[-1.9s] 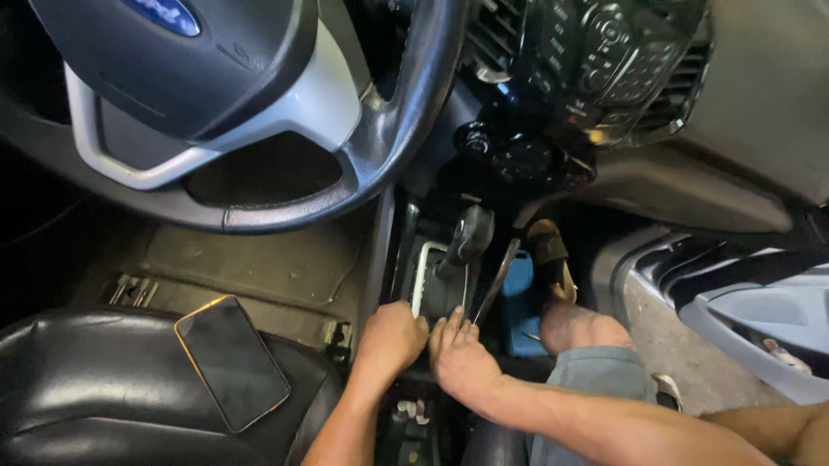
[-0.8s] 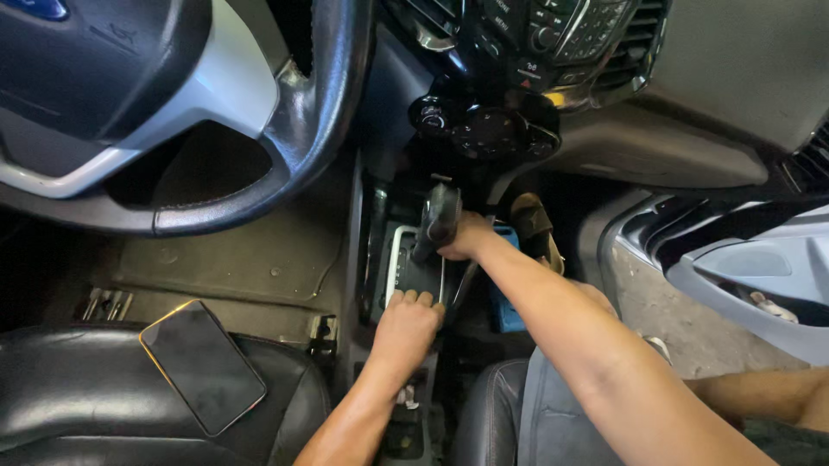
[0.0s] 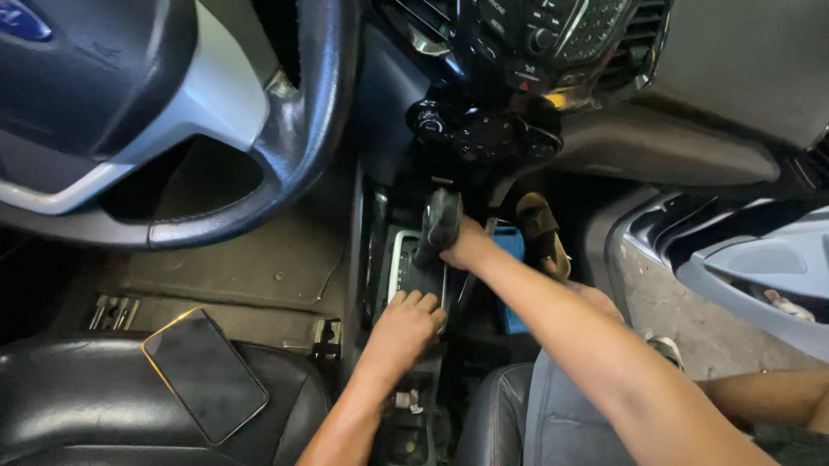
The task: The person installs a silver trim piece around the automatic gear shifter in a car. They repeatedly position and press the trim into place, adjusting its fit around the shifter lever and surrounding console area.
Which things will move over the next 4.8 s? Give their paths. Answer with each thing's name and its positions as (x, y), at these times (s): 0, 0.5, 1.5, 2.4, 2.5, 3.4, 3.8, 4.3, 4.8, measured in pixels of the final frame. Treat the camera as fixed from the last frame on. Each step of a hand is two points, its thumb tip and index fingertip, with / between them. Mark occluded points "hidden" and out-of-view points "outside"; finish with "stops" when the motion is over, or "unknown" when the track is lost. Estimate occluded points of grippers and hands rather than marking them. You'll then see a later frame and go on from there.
silver gear shifter trim ring: (417, 272) (417, 274) (419, 283) (416, 285) (418, 289) (414, 290) (415, 287) (412, 286) (412, 296)
left hand: (432, 332)/(434, 327) (432, 334)/(432, 329) (383, 260)/(357, 266) (385, 264)/(359, 274) (387, 264)/(360, 272) (384, 275)/(352, 282) (385, 273)/(357, 282) (372, 276)/(357, 282) (383, 272)/(360, 269)
right hand: (441, 246)/(437, 240) (442, 250)/(436, 241) (458, 274)/(478, 277) (455, 280)/(468, 285) (456, 280)/(467, 283) (449, 290)/(472, 299) (450, 288)/(467, 299) (395, 288)/(407, 282) (336, 265)/(350, 260)

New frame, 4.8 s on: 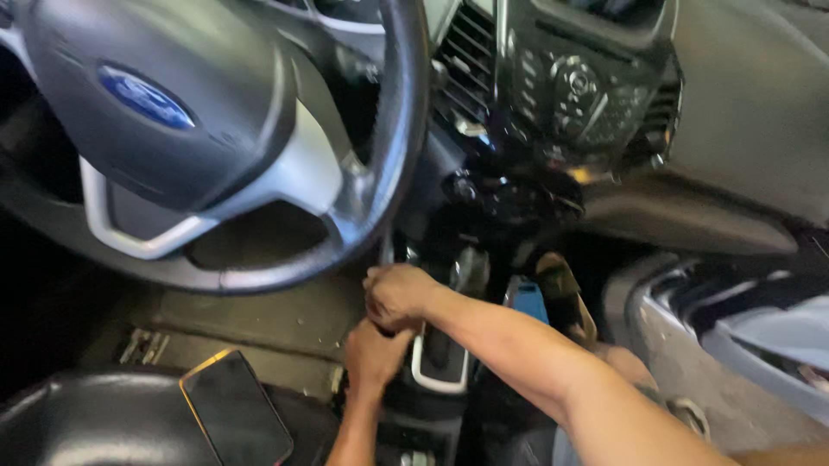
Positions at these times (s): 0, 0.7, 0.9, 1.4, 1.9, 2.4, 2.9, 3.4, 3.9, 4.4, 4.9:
silver gear shifter trim ring: (442, 347) (450, 337) (445, 336) (445, 332) (482, 282) (473, 308) (479, 298) (541, 288) (603, 344) (510, 366) (513, 365)
left hand: (415, 322)/(392, 317) (422, 330)/(388, 328) (424, 325)/(388, 325) (419, 326)/(382, 322) (423, 335)/(390, 329) (421, 344)/(388, 331) (411, 317)/(392, 328) (429, 334)/(400, 318) (428, 334)/(397, 307) (423, 327)/(399, 294) (409, 335)/(381, 295)
right hand: (371, 313)/(383, 308) (506, 329)/(515, 315) (502, 309)/(497, 322) (488, 312)/(503, 332) (493, 316)/(505, 340) (503, 313)/(519, 291) (495, 296)/(490, 291) (523, 282)/(518, 268) (579, 335)/(565, 317) (527, 351)/(525, 343) (533, 337)/(526, 345)

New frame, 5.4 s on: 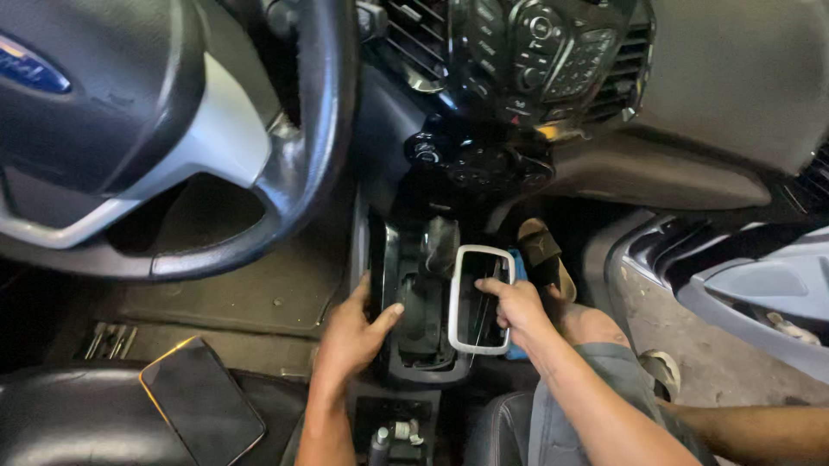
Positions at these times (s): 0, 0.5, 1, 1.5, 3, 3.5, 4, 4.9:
silver gear shifter trim ring: (482, 299) (481, 299) (479, 322) (526, 290) (528, 291) (527, 290) (495, 323) (502, 293)
glossy black shifter console panel: (427, 308) (425, 310) (422, 311) (456, 302) (462, 295) (459, 296) (441, 296) (428, 278)
left hand: (401, 307)/(365, 269) (396, 330)/(361, 284) (386, 333)/(362, 301) (434, 327)/(396, 310) (423, 319)/(395, 306) (422, 317)/(394, 310) (402, 329)/(362, 315) (406, 323)/(385, 270)
right hand: (479, 281)/(488, 288) (478, 278)/(489, 290) (479, 293)/(484, 308) (519, 251)/(528, 273) (530, 248)/(536, 273) (524, 244)/(528, 270) (500, 279)/(495, 300) (490, 261)/(490, 257)

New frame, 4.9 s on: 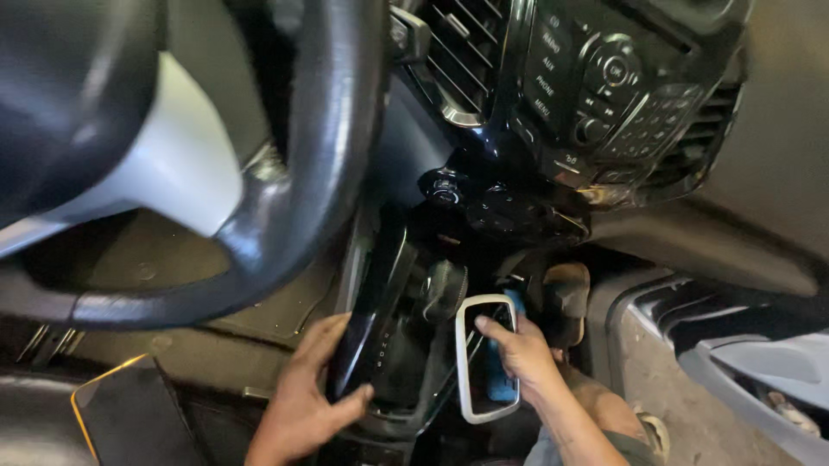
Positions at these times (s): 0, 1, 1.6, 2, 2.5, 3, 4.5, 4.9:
silver gear shifter trim ring: (488, 359) (534, 365) (499, 281) (445, 307) (422, 338) (415, 351) (446, 331) (452, 297)
glossy black shifter console panel: (404, 339) (424, 346) (418, 341) (398, 344) (410, 345) stops
left hand: (366, 392)/(356, 318) (395, 390)/(369, 349) (393, 378)/(367, 334) (373, 363)/(348, 308) (387, 379)/(348, 314) (373, 353)/(335, 320) (376, 354)/(349, 313) (377, 355)/(350, 315)
right hand: (482, 320)/(483, 311) (565, 317)/(536, 322) (512, 261)/(501, 276) (440, 342)/(452, 335) (426, 349)/(449, 315) (442, 362)/(461, 303) (484, 311)/(465, 285) (454, 297)/(424, 263)

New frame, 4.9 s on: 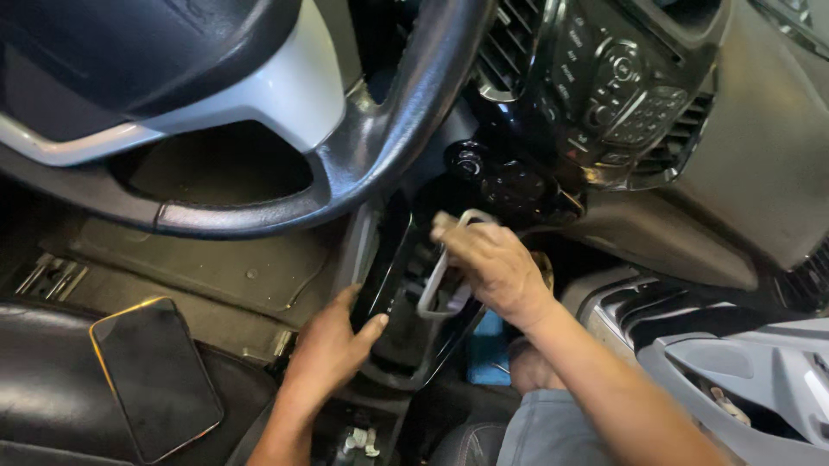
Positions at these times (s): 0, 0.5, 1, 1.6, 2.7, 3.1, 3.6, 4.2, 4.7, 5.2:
silver gear shifter trim ring: (457, 264) (440, 288) (432, 298) (403, 317) (417, 319) (404, 325) (404, 324) (407, 330) (399, 321) (395, 322)
left hand: (382, 317)/(355, 283) (382, 316)/(355, 280) (386, 312)/(356, 280) (388, 308)/(354, 270) (390, 336)/(353, 275) (379, 310)/(347, 306) (378, 310)/(347, 295) (381, 314)/(346, 289) (377, 320)/(349, 261) (370, 327)/(344, 264)
right hand: (457, 265)/(437, 230) (433, 306)/(468, 253) (442, 313)/(456, 298) (419, 350)/(458, 294) (444, 344)/(445, 331) (438, 342)/(437, 341) (434, 344)/(431, 350) (441, 343)/(437, 345) (429, 340)/(434, 341) (434, 339)/(448, 343)

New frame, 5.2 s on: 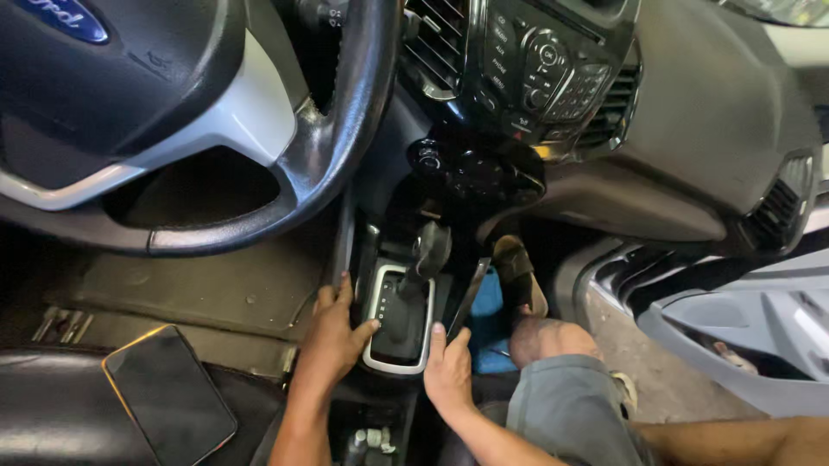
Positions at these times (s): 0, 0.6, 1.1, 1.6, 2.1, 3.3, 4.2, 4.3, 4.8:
silver gear shifter trim ring: (399, 318) (395, 341) (395, 334) (395, 329) (394, 341) stops
glossy black shifter console panel: (405, 313) (401, 333) (399, 325) (397, 321) (398, 331) stops
left hand: (375, 325)/(342, 272) (373, 315)/(334, 282) (370, 311)/(335, 295) (375, 303)/(338, 289) (378, 268)/(338, 236) (373, 284)/(335, 282) (378, 288)/(342, 277) (377, 288)/(344, 277) (371, 283)/(341, 234)
right hand: (438, 328)/(453, 331) (459, 285)/(501, 269) (456, 282)/(484, 282) (448, 284)/(486, 276) (450, 296)/(493, 283) (442, 301)/(489, 281) (442, 299)/(479, 285) (443, 305)/(479, 294) (440, 303)/(485, 285)

